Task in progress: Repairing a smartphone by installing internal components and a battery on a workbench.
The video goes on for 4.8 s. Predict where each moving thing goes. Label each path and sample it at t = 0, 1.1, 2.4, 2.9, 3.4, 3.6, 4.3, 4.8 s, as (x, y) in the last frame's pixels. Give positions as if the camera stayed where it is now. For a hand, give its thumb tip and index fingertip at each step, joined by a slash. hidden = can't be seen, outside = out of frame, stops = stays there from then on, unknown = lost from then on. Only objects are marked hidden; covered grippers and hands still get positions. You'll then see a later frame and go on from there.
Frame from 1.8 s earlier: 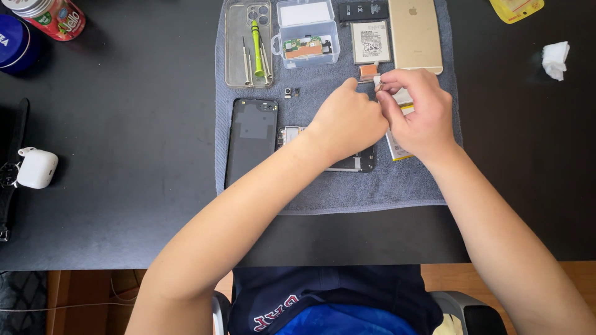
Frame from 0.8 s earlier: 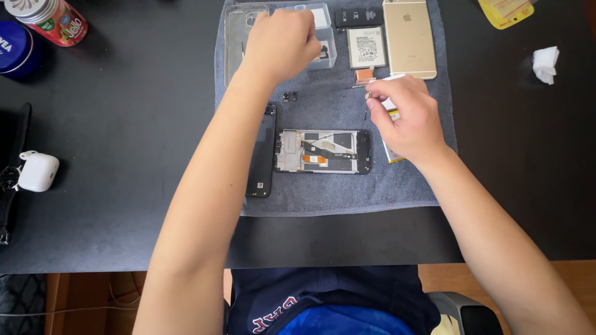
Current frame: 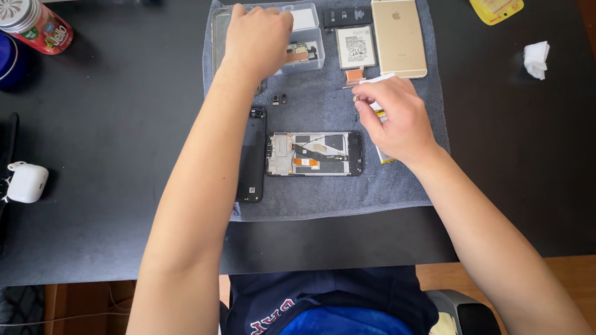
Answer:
left hand: (305, 56)/(278, 37) (318, 181)/(307, 133) stops
right hand: (362, 100)/(358, 97) (367, 99)/(370, 93) (365, 101)/(375, 96) stops

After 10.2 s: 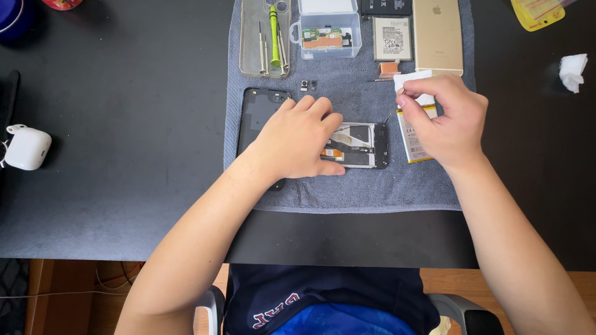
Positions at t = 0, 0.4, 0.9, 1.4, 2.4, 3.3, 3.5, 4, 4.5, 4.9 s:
small silver precision screwdriver: (398, 103) (398, 103) (398, 103) (399, 103) (401, 103) (399, 101) (399, 102) (404, 97) (407, 89) (406, 88)
left hand: (342, 172)/(334, 124) (343, 172)/(333, 125) (344, 173)/(333, 126) (342, 172)/(331, 126) (342, 172)/(331, 125) (356, 136)/(356, 121) (369, 127)/(369, 123) (385, 112)/(386, 116) (394, 111)/(396, 115) (386, 114)/(388, 121)

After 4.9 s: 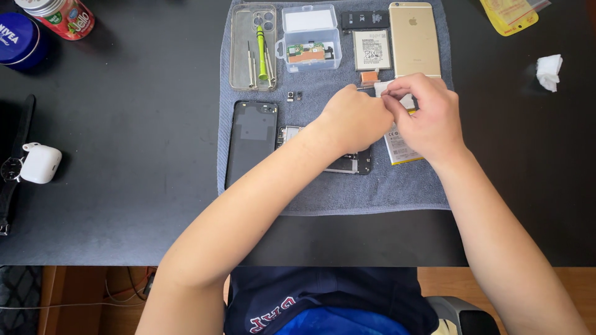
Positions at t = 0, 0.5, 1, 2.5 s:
left hand: (371, 120)/(374, 127) (379, 118)/(382, 125) (374, 124)/(377, 129) (367, 143)/(375, 133)

